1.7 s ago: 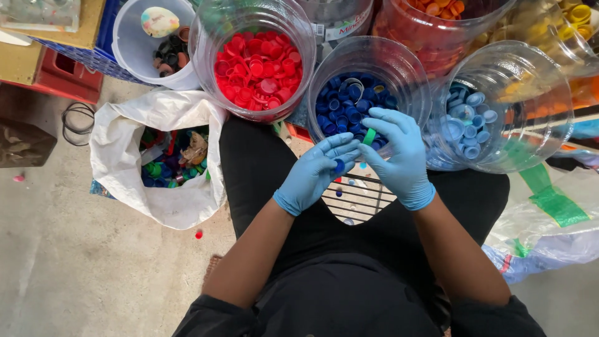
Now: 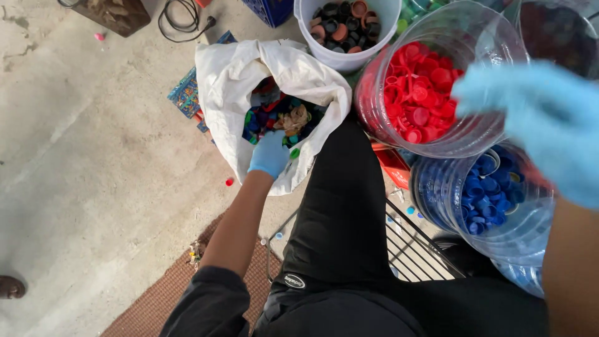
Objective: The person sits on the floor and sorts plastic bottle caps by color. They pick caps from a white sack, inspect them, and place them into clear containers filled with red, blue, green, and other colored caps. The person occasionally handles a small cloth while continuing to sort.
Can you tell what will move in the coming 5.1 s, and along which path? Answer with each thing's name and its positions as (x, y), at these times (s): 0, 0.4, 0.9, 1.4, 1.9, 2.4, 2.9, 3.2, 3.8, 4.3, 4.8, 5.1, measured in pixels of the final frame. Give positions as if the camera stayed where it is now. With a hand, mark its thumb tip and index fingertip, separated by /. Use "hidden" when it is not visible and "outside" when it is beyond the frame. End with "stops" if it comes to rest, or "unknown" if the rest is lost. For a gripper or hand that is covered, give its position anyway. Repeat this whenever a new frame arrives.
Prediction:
crumpled brown cloth: (293, 120) (300, 117) (322, 141) (427, 200) (441, 253) (444, 277) (482, 293) (448, 278) (417, 264) (418, 265) (430, 278) (438, 285)
handful of green and blue caps: hidden hidden hidden hidden hidden hidden hidden hidden hidden (282, 126) (271, 118) (273, 119)
left hand: (284, 145)/(284, 133) (297, 122)/(294, 123) (320, 149)/(319, 134) (396, 244)/(408, 209) (431, 276)/(439, 259) (433, 295)/(456, 293) (410, 277)/(438, 255) (379, 233)/(389, 214) (283, 136)/(286, 122) (280, 131)/(284, 129) (282, 118)/(276, 120) (285, 116)/(279, 125)
right hand: (508, 110)/(476, 72) (427, 258)/(408, 232) (358, 206)/(378, 156) (419, 185)/(418, 177) (462, 259)/(416, 205) (472, 282)/(449, 239) (509, 288)/(492, 258) (474, 267)/(446, 248) (421, 250)/(408, 237) (421, 250)/(408, 237) (439, 265)/(422, 247) (450, 274)/(431, 254)

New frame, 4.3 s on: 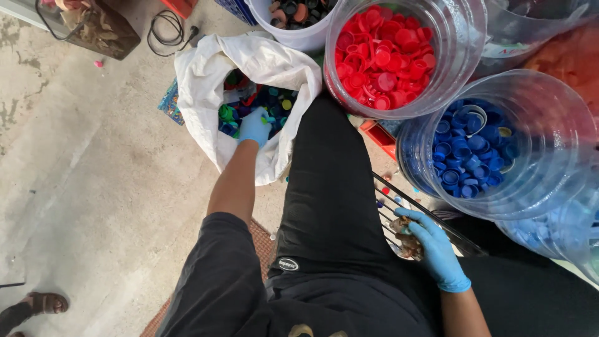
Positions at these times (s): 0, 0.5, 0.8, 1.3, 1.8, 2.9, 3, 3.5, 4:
crumpled brown cloth: (407, 239) (419, 250) (426, 256) (415, 260) (440, 269) (449, 277) (450, 278) (440, 270) (433, 256)
handful of green and blue caps: (266, 119) (248, 112) (247, 111) (329, 127) (490, 158) (489, 147) (489, 149) outside outside
left hand: (264, 125)/(267, 122) (259, 110)/(254, 113) (258, 107)/(253, 116) (344, 133)/(339, 130) (489, 166)/(491, 156) (486, 151)/(501, 138) (487, 153)/(500, 139) outside outside
right hand: (409, 222)/(395, 212) (426, 235)/(408, 219) (435, 242)/(416, 224) (427, 242)/(409, 231) (452, 247)/(436, 254) (464, 257)/(441, 262) (464, 258)/(441, 262) (451, 247)/(430, 253) (442, 228)/(422, 239)

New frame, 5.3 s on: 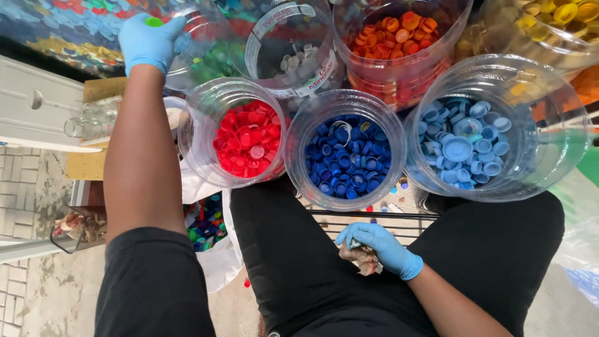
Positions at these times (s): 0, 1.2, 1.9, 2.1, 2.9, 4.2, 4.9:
handful of green and blue caps: (161, 26) (149, 50) (144, 60) (149, 62) (227, 47) hidden hidden
left hand: (188, 22)/(166, 40) (151, 18)/(145, 40) (140, 29)/(150, 42) (147, 50)/(152, 38) (234, 32)/(243, 27) (178, 23)/(170, 1) (259, 22)/(286, 32)
right hand: (352, 233)/(349, 248) (343, 228)/(342, 244) (344, 228)/(344, 245) (344, 229)/(342, 244) (344, 227)/(342, 244) (341, 228)/(331, 242) (346, 229)/(337, 243)

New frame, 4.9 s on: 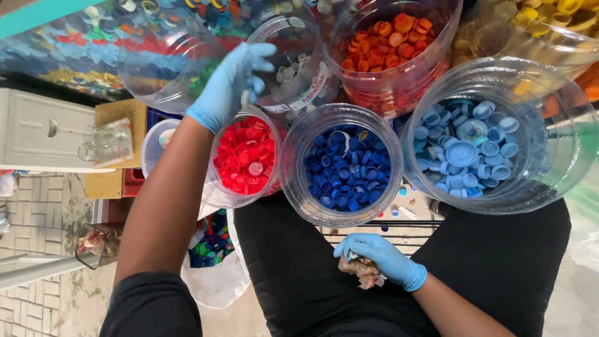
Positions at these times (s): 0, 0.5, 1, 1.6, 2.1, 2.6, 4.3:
handful of mixed-color caps: hidden hidden hidden hidden hidden (197, 243) (147, 95)
left hand: (242, 44)/(272, 49) (250, 140)/(226, 98) (206, 254)/(200, 247) (237, 227)/(225, 218) (225, 229)/(217, 231) (193, 232)/(189, 242) (143, 65)/(139, 72)
right hand: (350, 243)/(342, 258) (353, 249)/(345, 255) (348, 244)/(354, 253) (342, 257)/(352, 258) (347, 253)/(352, 257) (352, 251)/(352, 256) (342, 253)/(349, 262)

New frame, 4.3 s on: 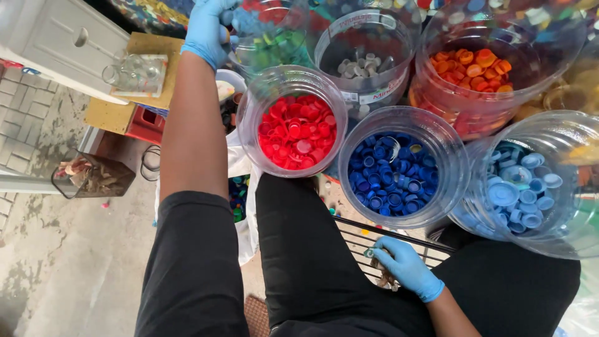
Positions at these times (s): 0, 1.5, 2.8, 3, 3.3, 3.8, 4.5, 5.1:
handful of mixed-color caps: (227, 34) (370, 114) (362, 123) (368, 130) (370, 139) (403, 151) (449, 169) (437, 154)
left hand: (236, 2)/(229, 7) (374, 128)/(376, 123) (382, 104)/(383, 105) (390, 118)/(392, 118) (393, 131)/(400, 125) (396, 200)/(392, 198) (453, 174)/(439, 174) (449, 162)/(441, 165)
right hand: (372, 249)/(374, 260) (370, 255)/(375, 256) (368, 253)/(372, 252) (367, 254)/(372, 253) (368, 254)/(372, 253) (365, 260)/(372, 260) (371, 270)/(377, 264) (368, 269)/(373, 262)

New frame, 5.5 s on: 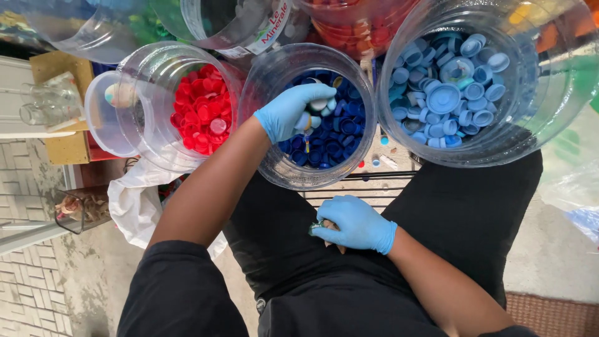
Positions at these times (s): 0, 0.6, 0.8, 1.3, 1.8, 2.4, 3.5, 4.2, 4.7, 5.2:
crumpled brown cloth: (328, 231) (336, 238) (335, 234) (310, 248) (314, 261) (307, 248) (335, 226) (328, 227) (486, 79) (525, 31)
handful of mixed-color caps: (318, 106) (280, 115) (267, 143) (274, 200) (280, 203) (305, 202) (322, 187) (326, 188) (314, 212) (317, 210)
yellow bottle cap: hidden (284, 138) (275, 164) (283, 220) (294, 214) hidden (324, 198) (321, 207) (514, 1) hidden
small blue and yellow plastic stick: (307, 139) (306, 138) (298, 163) (297, 220) hidden hidden hidden hidden hidden hidden
left hand: (337, 90)/(334, 102) (278, 87)/(289, 102) (261, 116)/(273, 130) (268, 175)/(280, 187) (272, 183)/(281, 191) (298, 184)/(307, 190) (316, 172)/(329, 175) (324, 172)/(336, 177) (312, 180)/(312, 202) (305, 180)/(325, 194)
right hand: (312, 234)/(323, 224) (318, 229)/(322, 225) (323, 220)/(321, 204) (298, 226)/(294, 222) (302, 254)/(288, 228) (295, 242)/(282, 230) (318, 226)/(308, 204) (313, 225)/(306, 208) (496, 25)/(505, 14) outside

